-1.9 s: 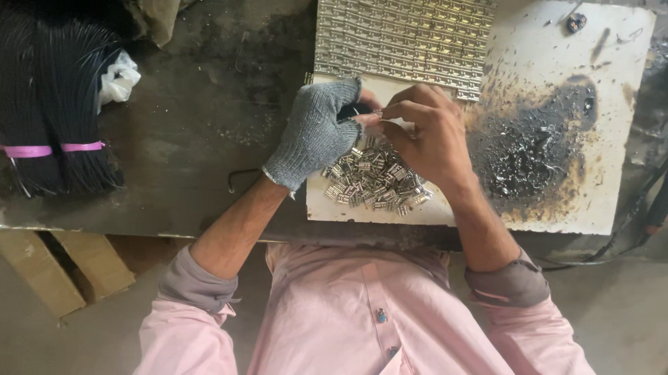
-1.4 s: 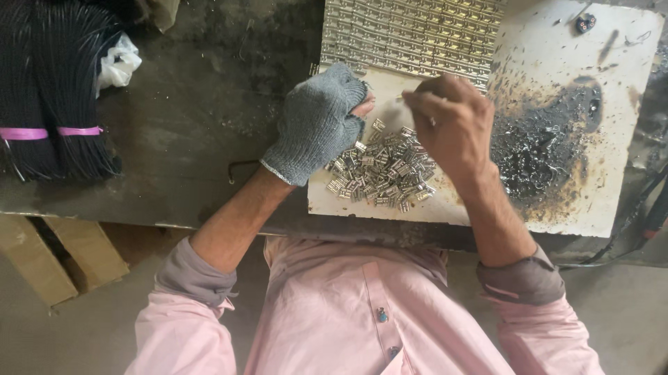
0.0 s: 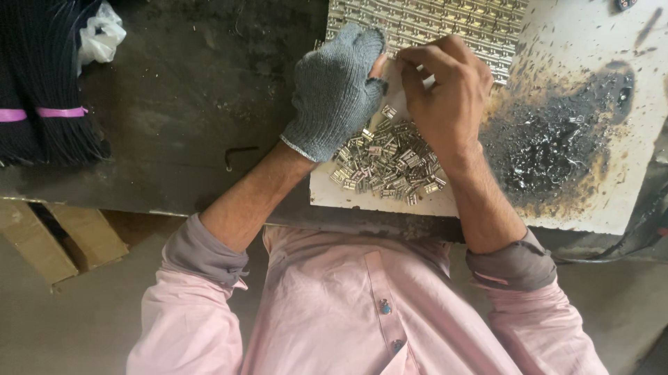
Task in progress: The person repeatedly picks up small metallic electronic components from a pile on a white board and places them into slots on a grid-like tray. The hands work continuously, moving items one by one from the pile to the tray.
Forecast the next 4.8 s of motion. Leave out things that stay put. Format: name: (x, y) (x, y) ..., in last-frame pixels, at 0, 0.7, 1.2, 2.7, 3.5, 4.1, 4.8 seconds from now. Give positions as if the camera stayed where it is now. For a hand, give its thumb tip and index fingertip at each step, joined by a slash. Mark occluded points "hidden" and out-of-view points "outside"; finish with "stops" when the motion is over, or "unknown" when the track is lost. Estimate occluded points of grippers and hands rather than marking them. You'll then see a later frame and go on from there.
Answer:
small ribbed metal component: hidden (419, 105) (418, 79) hidden hidden hidden hidden
left hand: (388, 57)/(376, 51) (398, 99)/(394, 81) (417, 74)/(411, 70) (430, 99)/(421, 86) (430, 88)/(427, 73) (426, 108)/(428, 96) (443, 97)/(442, 81)
right hand: (401, 53)/(399, 45) (429, 103)/(429, 98) (433, 76)/(430, 74) (461, 102)/(455, 96) (452, 88)/(451, 78) (472, 109)/(461, 106) (465, 101)/(466, 92)

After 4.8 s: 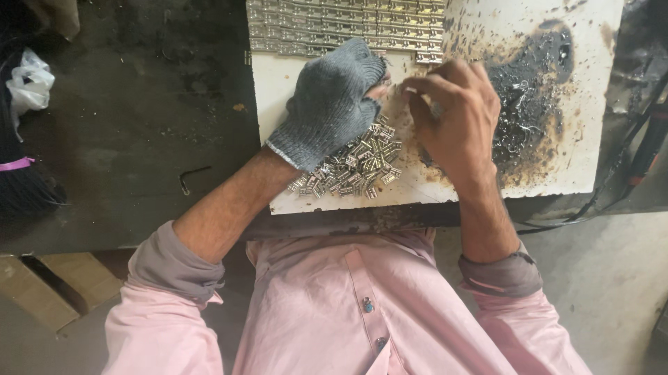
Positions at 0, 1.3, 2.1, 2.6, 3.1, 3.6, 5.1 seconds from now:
small ribbed metal component: hidden (391, 131) (299, 88) (273, 67) (270, 62) (270, 62) hidden
left hand: (386, 91)/(382, 75) (377, 137)/(376, 117) (284, 93)/(269, 90) (259, 63)/(241, 45) (254, 57)/(243, 45) (249, 68)/(240, 47) (290, 67)/(284, 57)
right hand: (412, 90)/(410, 81) (403, 120)/(398, 117) (318, 90)/(311, 85) (285, 59)/(276, 32) (299, 62)/(293, 48) (368, 117)/(360, 116) (315, 65)/(307, 40)

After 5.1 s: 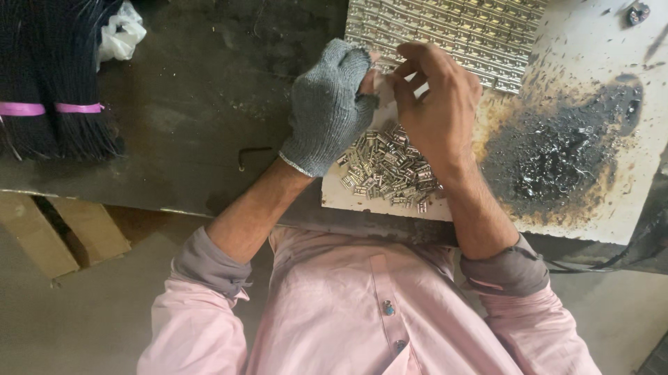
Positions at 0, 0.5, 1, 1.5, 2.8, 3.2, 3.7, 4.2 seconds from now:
left hand: (377, 69)/(371, 57) (335, 103)/(334, 92) (345, 129)/(337, 121) (378, 126)/(373, 118) (396, 110)/(390, 98) (405, 108)/(403, 99) (411, 126)/(403, 112) (418, 117)/(412, 105)
right hand: (397, 71)/(398, 46) (408, 103)/(404, 98) (416, 104)/(414, 96) (431, 113)/(423, 99) (390, 139)/(392, 124) (422, 117)/(417, 106) (434, 123)/(434, 111) (437, 120)/(435, 104)

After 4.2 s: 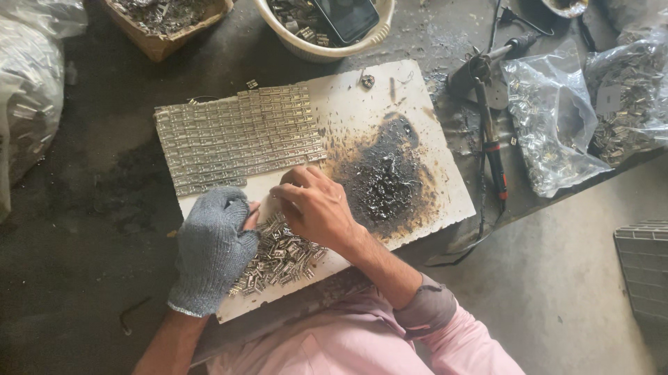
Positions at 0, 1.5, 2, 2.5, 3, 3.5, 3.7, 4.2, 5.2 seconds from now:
left hand: (258, 211)/(250, 205) (265, 207)/(265, 197) (268, 195)/(257, 197) (249, 186)/(242, 164) (261, 208)/(253, 192) (271, 235)/(260, 225) (275, 241)/(265, 226) (270, 208)/(264, 198) (279, 210)/(273, 206)
right hand: (284, 203)/(275, 193) (286, 201)/(274, 193) (284, 190)/(275, 186) (268, 179)/(262, 157) (278, 221)/(275, 202) (290, 231)/(287, 225) (289, 233)/(288, 227) (288, 214)/(283, 205) (304, 198)/(295, 191)

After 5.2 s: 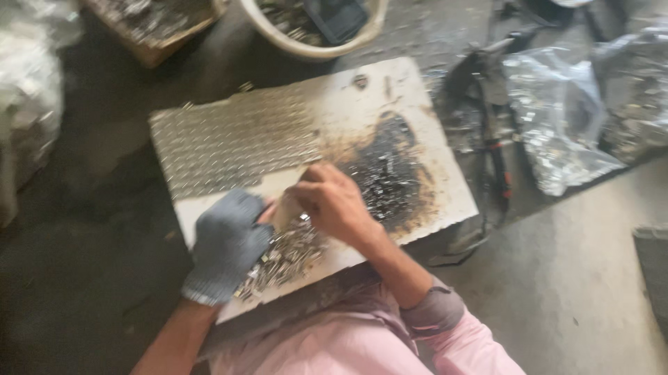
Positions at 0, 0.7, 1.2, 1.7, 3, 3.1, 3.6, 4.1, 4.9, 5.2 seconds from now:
small ribbed metal component: hidden hidden hidden hidden hidden hidden hidden (318, 182) (315, 167) (314, 168)
left hand: (272, 211)/(266, 208) (270, 183)/(261, 168) (268, 207)/(266, 197) (275, 231)/(269, 222) (290, 180)/(283, 169) (290, 180)/(283, 167) (298, 227)/(293, 221) (309, 192)/(307, 185) (307, 176)/(302, 172) (309, 195)/(306, 182)
right hand: (299, 199)/(290, 192) (289, 178)/(280, 159) (305, 199)/(294, 189) (315, 208)/(311, 196) (307, 176)/(299, 151) (308, 175)/(298, 150) (318, 196)/(314, 192) (327, 178)/(321, 176) (341, 167)/(325, 146) (342, 166)/(323, 153)

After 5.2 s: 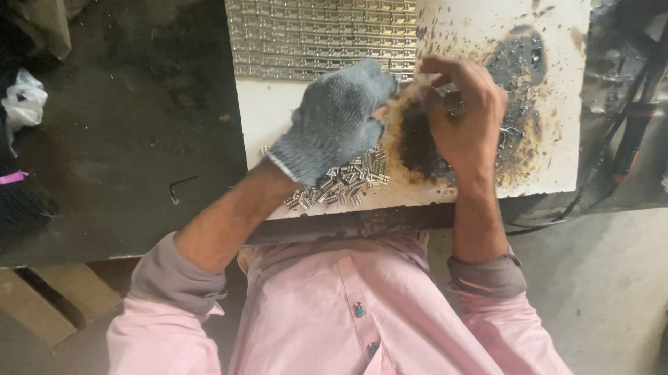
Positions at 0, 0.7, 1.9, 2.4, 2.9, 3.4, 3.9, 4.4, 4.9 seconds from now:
left hand: (388, 111)/(390, 92) (330, 135)/(334, 120) (243, 83)/(230, 69) (243, 98)/(228, 87) (279, 134)/(268, 120) (281, 107)/(271, 95) (268, 89)/(264, 76) (258, 175)/(246, 165) (307, 115)/(296, 104)
right hand: (440, 84)/(425, 59) (380, 145)/(371, 127) (273, 81)/(260, 57) (290, 118)/(284, 111) (309, 105)/(304, 102) (306, 99)/(301, 91) (294, 84)/(288, 59) (324, 146)/(316, 144) (337, 134)/(317, 126)

